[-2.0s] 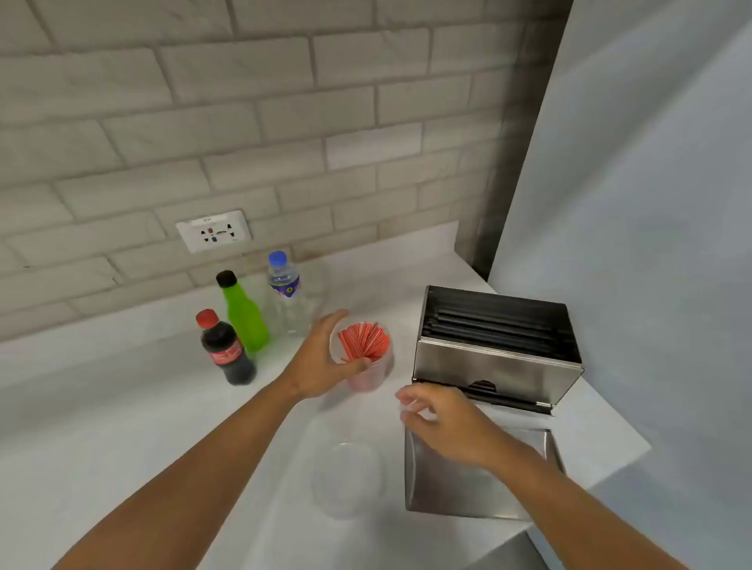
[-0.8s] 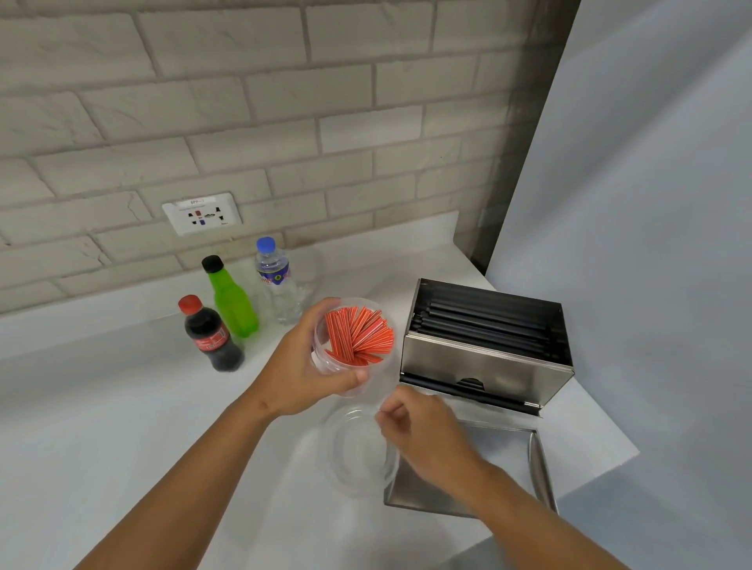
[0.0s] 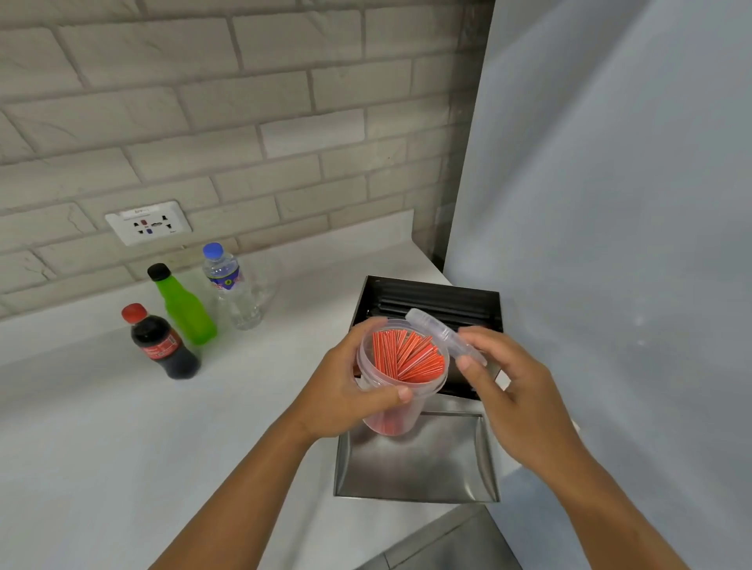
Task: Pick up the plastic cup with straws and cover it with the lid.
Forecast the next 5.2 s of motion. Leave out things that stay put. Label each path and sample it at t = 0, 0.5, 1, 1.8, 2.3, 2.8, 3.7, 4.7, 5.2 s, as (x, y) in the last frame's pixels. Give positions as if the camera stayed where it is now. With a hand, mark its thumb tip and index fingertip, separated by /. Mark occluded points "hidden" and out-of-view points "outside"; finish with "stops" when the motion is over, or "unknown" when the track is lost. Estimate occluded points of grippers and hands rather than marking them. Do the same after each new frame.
clear plastic cup with red straws: (399, 378) (418, 393) (426, 388) (417, 397) (417, 393) (415, 384) (407, 387) (412, 369) (415, 361)
clear round plastic lid: (445, 336) (436, 347) (436, 337) (427, 341) (426, 341) (424, 327) (420, 326) (443, 341) (450, 340)
left hand: (418, 386)/(400, 317) (436, 367)/(397, 302) (418, 336)/(412, 299) (407, 330)/(406, 316) (411, 335)/(399, 297) (380, 307)/(398, 290) (376, 307)/(398, 299) (395, 320)/(412, 338) (402, 331)/(408, 328)
right hand: (464, 358)/(454, 336) (442, 386)/(444, 342) (452, 364)/(442, 330) (448, 360)/(437, 330) (441, 355)/(436, 337) (454, 343)/(445, 314) (453, 344)/(444, 324) (421, 354)/(428, 293) (432, 347)/(438, 292)

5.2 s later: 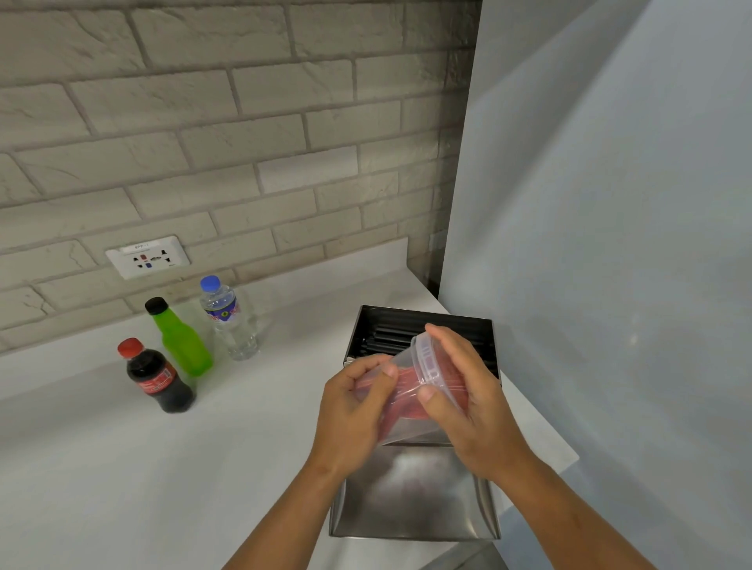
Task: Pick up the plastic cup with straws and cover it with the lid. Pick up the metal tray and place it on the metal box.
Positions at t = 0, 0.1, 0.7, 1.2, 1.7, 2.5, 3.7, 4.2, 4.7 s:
clear plastic cup with red straws: (405, 396) (407, 397) (402, 392) (394, 396) (390, 401) (301, 412) (274, 401) stops
clear round plastic lid: (438, 375) (440, 376) (436, 379) (419, 381) (400, 388) (298, 397) (271, 394) stops
left hand: (392, 365)/(400, 361) (392, 370)/(396, 360) (384, 360)/(394, 360) (362, 361)/(380, 372) (351, 380)/(363, 358) (265, 389)/(281, 372) (282, 411)/(289, 406) (355, 464)/(342, 448) (357, 464)/(338, 446)
right hand: (422, 382)/(427, 325) (422, 382)/(425, 329) (421, 383)/(426, 329) (445, 355)/(424, 335) (425, 362)/(409, 374) (318, 382)/(319, 403) (384, 408)/(384, 404) (488, 455)/(494, 448) (489, 472)/(483, 472)

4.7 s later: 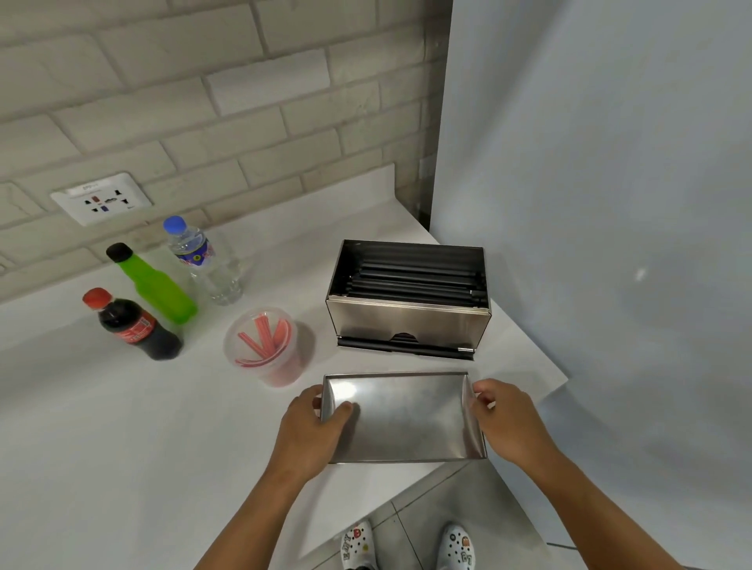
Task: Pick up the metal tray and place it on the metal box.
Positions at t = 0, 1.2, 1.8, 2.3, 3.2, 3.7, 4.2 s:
rectangular metal tray: (403, 417) (392, 336) (408, 288) (406, 259) (413, 259) (414, 273) (411, 273)
left hand: (347, 397)/(328, 382) (318, 324)/(303, 302) (325, 273)/(334, 290) (340, 243)/(334, 279) (374, 254)/(357, 235) (375, 277)/(352, 242) (416, 306)/(406, 266)
right hand: (478, 398)/(473, 398) (475, 358)/(458, 355) (486, 289)/(491, 264) (462, 234)/(466, 259) (463, 245)/(458, 255) (455, 297)/(475, 251) (474, 316)/(479, 271)

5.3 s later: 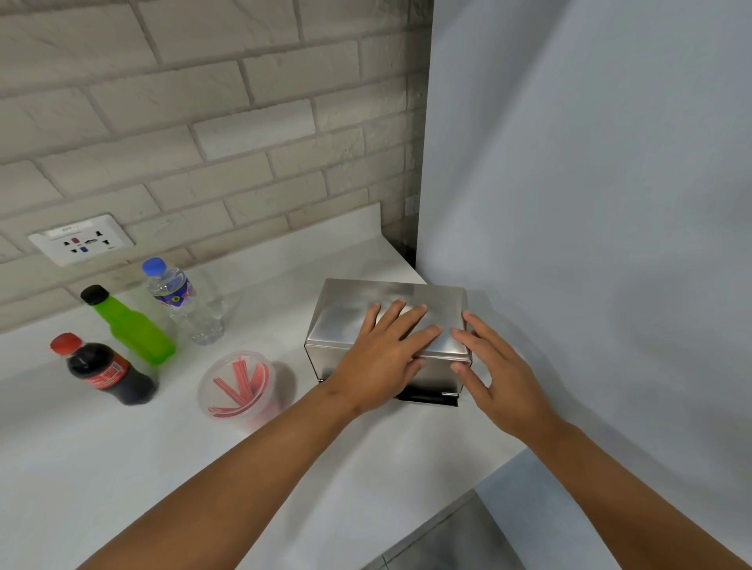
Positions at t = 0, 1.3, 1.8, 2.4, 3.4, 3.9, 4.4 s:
rectangular metal tray: (389, 317) (392, 316) (392, 315) (387, 335) (394, 346) (379, 313) (357, 267)
metal straw dispenser box: (394, 362) (391, 362) (391, 362) (390, 385) (405, 394) (389, 360) (368, 311)
left hand: (420, 360)/(432, 327) (317, 319)/(317, 300) (316, 320)/(315, 301) (314, 360)/(304, 338) (365, 391)/(315, 354) (353, 353)/(310, 320) (334, 297)/(293, 276)
right hand: (454, 363)/(451, 330) (342, 312)/(338, 289) (333, 306)/(330, 282) (416, 360)/(438, 307) (434, 377)/(441, 311) (418, 339)/(422, 283) (391, 288)/(397, 241)

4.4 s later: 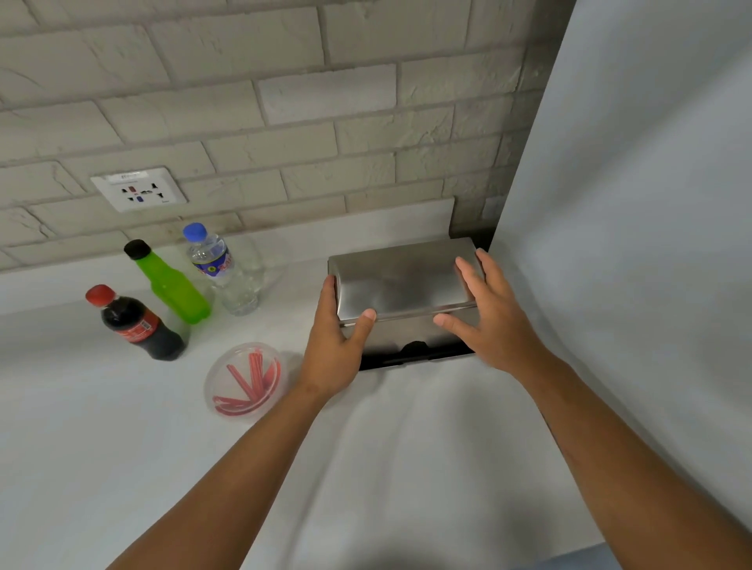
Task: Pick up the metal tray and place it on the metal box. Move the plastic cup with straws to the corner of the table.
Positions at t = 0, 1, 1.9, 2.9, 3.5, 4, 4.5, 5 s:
clear plastic cup with red straws: (248, 383) (248, 383) (248, 383) (255, 388) (260, 375) (293, 315) (306, 276) (305, 269)
clear round plastic lid: (244, 381) (244, 381) (244, 381) (248, 376) (253, 364) (288, 303) (303, 263) (301, 255)
rectangular metal tray: (405, 279) (399, 216) stops
metal straw dispenser box: (408, 328) (405, 261) stops
left hand: (369, 311)/(330, 274) (372, 237)/(339, 212) (340, 358)/(342, 332) (208, 410)/(208, 354) (217, 393)/(210, 349) (262, 323)/(259, 289) (276, 278)/(272, 251) (273, 269)/(268, 244)
right hand: (438, 314)/(460, 258) (427, 246)/(444, 200) (418, 370)/(414, 332) (234, 422)/(259, 373) (248, 402)/(286, 355) (276, 329)/(306, 294) (289, 286)/(309, 256) (291, 278)/(309, 248)

